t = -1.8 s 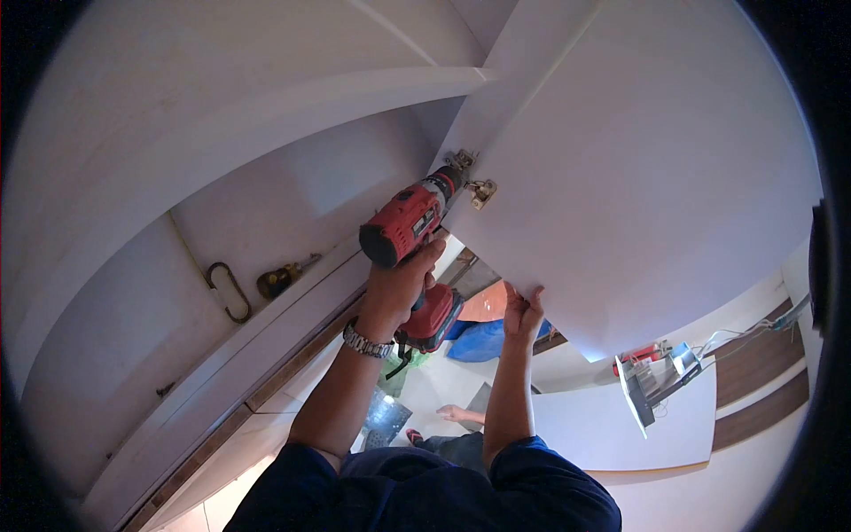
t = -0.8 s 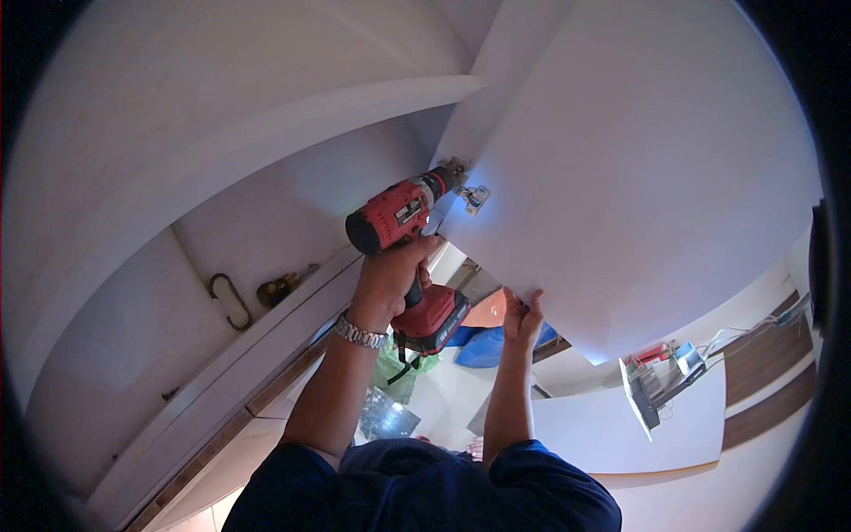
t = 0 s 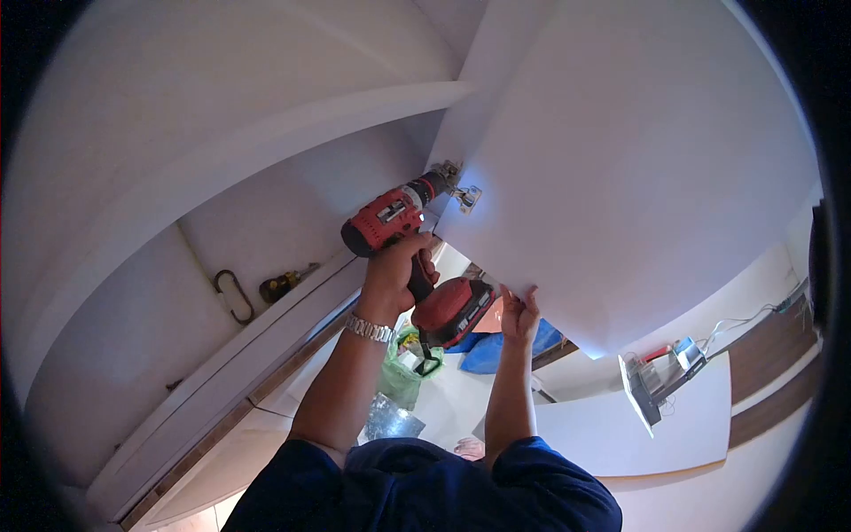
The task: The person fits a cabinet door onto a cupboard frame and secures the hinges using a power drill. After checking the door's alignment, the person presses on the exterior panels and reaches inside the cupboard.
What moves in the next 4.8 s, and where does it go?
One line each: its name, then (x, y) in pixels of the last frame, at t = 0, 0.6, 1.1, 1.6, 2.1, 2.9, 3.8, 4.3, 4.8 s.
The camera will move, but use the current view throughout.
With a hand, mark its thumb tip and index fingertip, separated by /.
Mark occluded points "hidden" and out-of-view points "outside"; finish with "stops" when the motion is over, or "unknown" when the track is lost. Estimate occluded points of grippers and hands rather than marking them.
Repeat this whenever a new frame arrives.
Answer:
red cordless drill: (394, 222) (372, 270) (358, 315) (363, 321) (366, 326) (317, 409) (342, 344) (375, 320) outside
small dark screw: hidden hidden hidden hidden hidden hidden (500, 216) (542, 155) hidden
left hand: (429, 234)/(422, 239) (404, 296)/(398, 295) (392, 343)/(383, 334) (390, 358)/(384, 344) (393, 359)/(388, 345) (348, 425)/(340, 404) (386, 370)/(383, 336) (429, 333)/(435, 326) outside/(459, 7)
right hand: (534, 289)/(535, 274) (534, 287)/(535, 273) (533, 292)/(536, 277) (544, 308)/(543, 294) (547, 318)/(546, 299) (376, 222)/(388, 215) (523, 205)/(522, 193) (564, 150)/(551, 133) unknown

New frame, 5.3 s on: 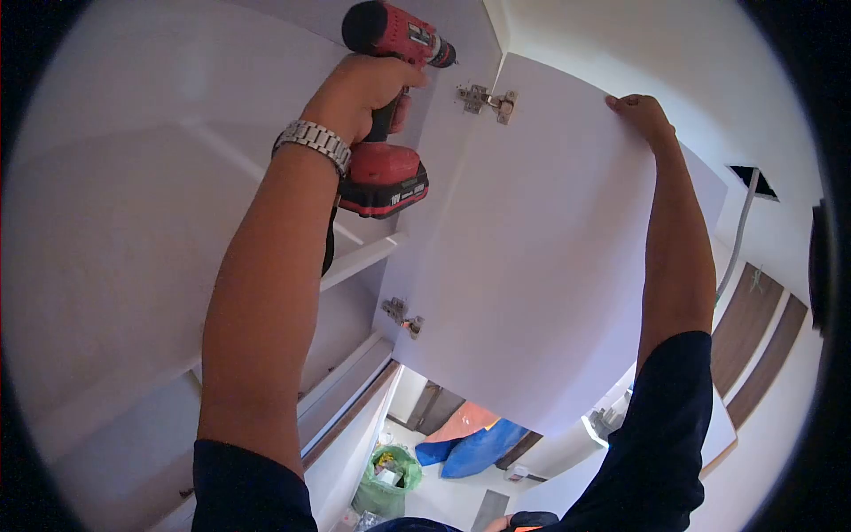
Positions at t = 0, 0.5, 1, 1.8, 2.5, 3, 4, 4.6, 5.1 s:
red cordless drill: (396, 47) (407, 46) (397, 46) (410, 55) (433, 52) (428, 50) (436, 57) (253, 353) outside
white cabinet door: (552, 253) (553, 249) (553, 249) (553, 248) (552, 248) (548, 245) (541, 242) (525, 275) (525, 275)
left hand: (426, 78)/(418, 81) (434, 81)/(423, 81) (426, 79)/(416, 84) (431, 93)/(422, 93) (439, 100)/(429, 98) (435, 98)/(426, 98) (458, 97)/(449, 98) (340, 351)/(317, 320) outside
right hand: (606, 99)/(617, 107) (599, 95)/(613, 103) (597, 94)/(612, 103) (599, 93)/(614, 101) (597, 91)/(611, 100) (597, 91)/(611, 100) (596, 96)/(608, 100) (556, 213)/(549, 197) (335, 363)/(338, 357)

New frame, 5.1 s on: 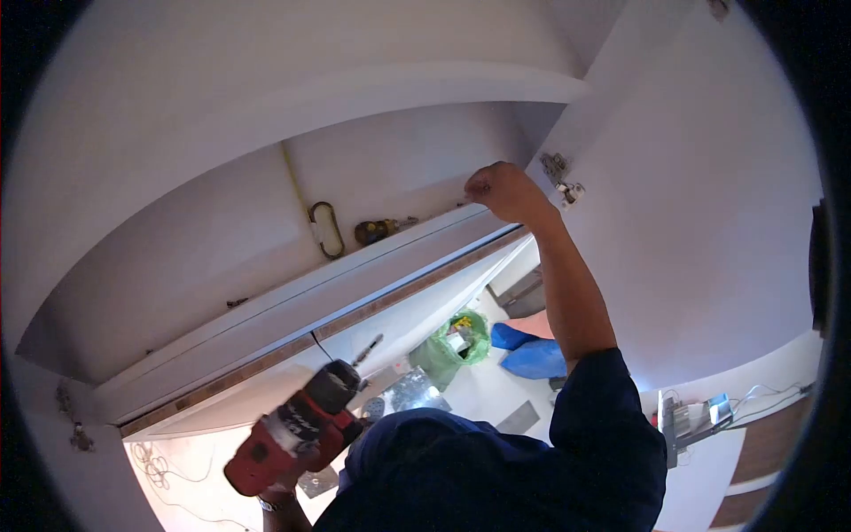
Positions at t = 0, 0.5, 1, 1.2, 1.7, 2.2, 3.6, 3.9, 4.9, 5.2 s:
red cordless drill: (293, 436) (346, 418) (340, 410) (348, 414) (337, 417) (341, 419) (356, 404) (362, 406) (351, 420) (333, 415)
small dark screw: hidden hidden hidden hidden hidden hidden (472, 341) (468, 349) (431, 334) (418, 321)
left hand: (298, 450)/(296, 423) (339, 438)/(343, 413) (330, 434)/(337, 402) (333, 438)/(341, 408) (319, 439)/(332, 405) (330, 448)/(336, 414) (375, 422)/(366, 403) (378, 424)/(374, 406) (363, 423)/(358, 417) (357, 422)/(337, 415)
right hand: (468, 197)/(473, 193) (455, 202)/(469, 197) (421, 207)/(424, 201) (409, 216)/(417, 210) (425, 216)/(430, 211) (439, 212)/(444, 204) (480, 337)/(482, 323) (474, 349)/(474, 342) (443, 345)/(428, 311) (438, 211)/(458, 205)

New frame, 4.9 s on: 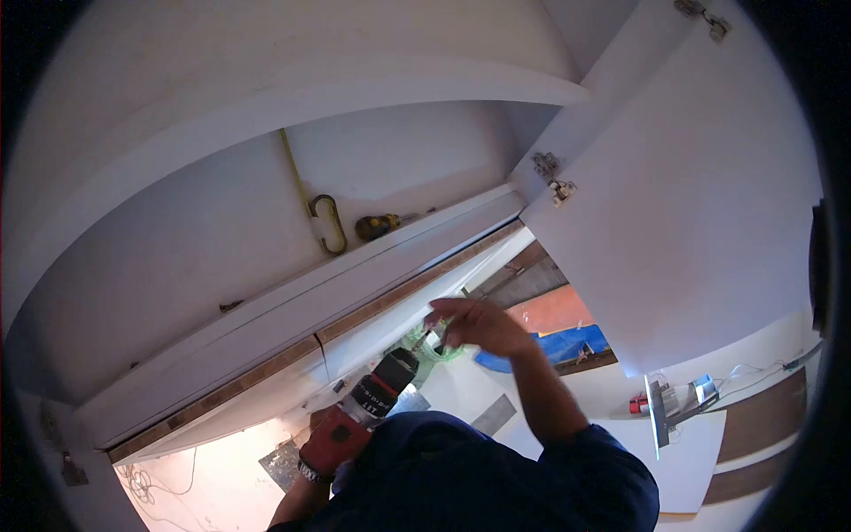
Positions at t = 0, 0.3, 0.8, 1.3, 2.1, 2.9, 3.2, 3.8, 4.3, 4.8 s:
red cordless drill: (352, 423) (338, 420) (343, 424) (346, 412) (450, 276) (485, 212) (490, 209) (487, 201) stops
small dark screw: (428, 330) (419, 317) (429, 308) (439, 300) (518, 203) (530, 169) hidden hidden hidden hidden
left hand: (365, 425)/(359, 420) (364, 425)/(342, 420) (358, 440)/(342, 422) (376, 416)/(362, 399) (469, 304)/(463, 291) (513, 233)/(506, 236) (514, 230)/(508, 236) (517, 224)/(510, 228) (519, 222)/(512, 227) (519, 215)/(513, 220)
right hand: (449, 340)/(431, 306) (437, 206)/(455, 201) (439, 202)/(448, 197) (430, 206)/(441, 199) (516, 283)/(512, 288) (532, 392)/(531, 394) (533, 387)/(533, 389) (529, 385)/(528, 388) (531, 370)/(531, 372) (529, 331)/(527, 327)

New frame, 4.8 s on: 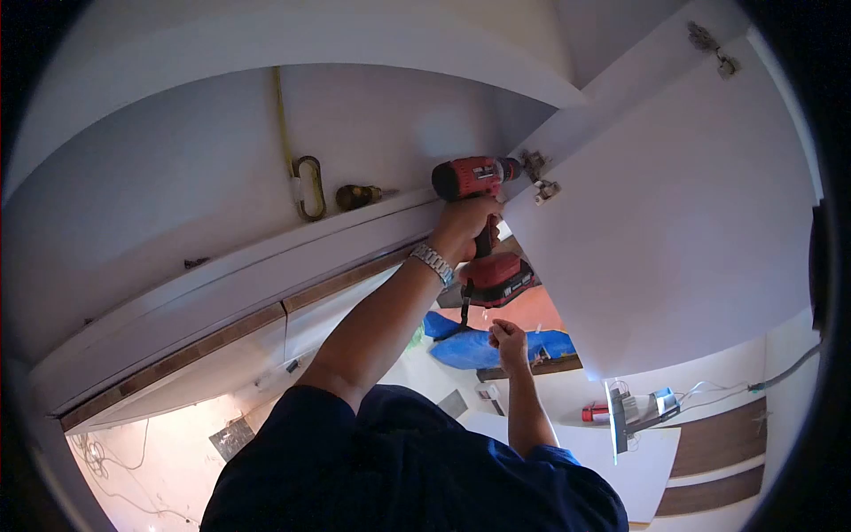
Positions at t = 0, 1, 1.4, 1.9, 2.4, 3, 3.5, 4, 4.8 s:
red cordless drill: (472, 184) (446, 308) (448, 311) (450, 287) (676, 18) outside outside hidden hidden
small dark screw: hidden (528, 278) (530, 280) (546, 236) (761, 81) hidden hidden hidden hidden
left hand: (502, 205)/(496, 209) (451, 342)/(451, 313) (450, 343)/(452, 312) (464, 320)/(461, 308) (700, 93)/(680, 86) (709, 34)/(704, 32) (697, 17)/(690, 13) outside (693, 2)/(685, 2)
right hand: (495, 325)/(492, 321) (536, 277)/(530, 272) (534, 278)/(529, 277) (543, 244)/(536, 241) (404, 219)/(418, 191) stops

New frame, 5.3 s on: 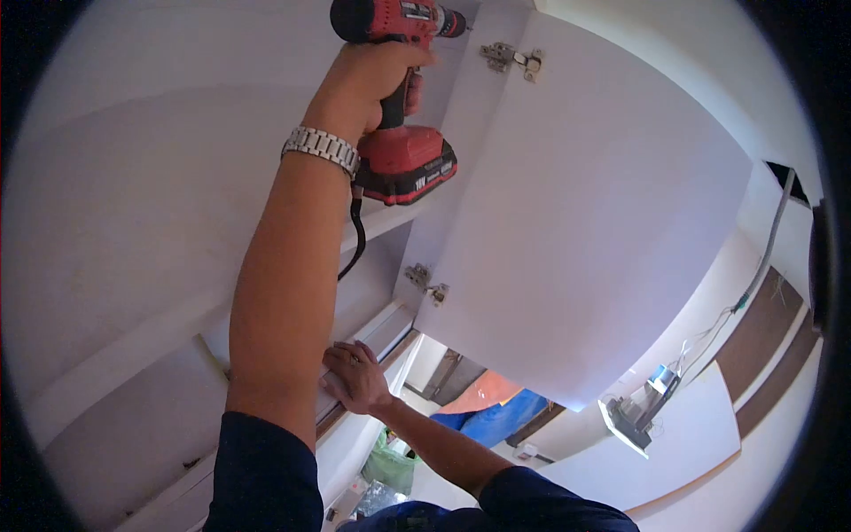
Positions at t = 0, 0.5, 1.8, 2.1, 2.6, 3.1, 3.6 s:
red cordless drill: (395, 27) (411, 24) (438, 28) (447, 30) (452, 24) (452, 17) (448, 13)
small dark screw: (472, 29) (498, 24) hidden hidden hidden hidden hidden
left hand: (435, 58)/(425, 61) (456, 56)/(445, 60) (466, 67)/(460, 67) (471, 69)/(467, 69) (473, 62)/(466, 63) stops

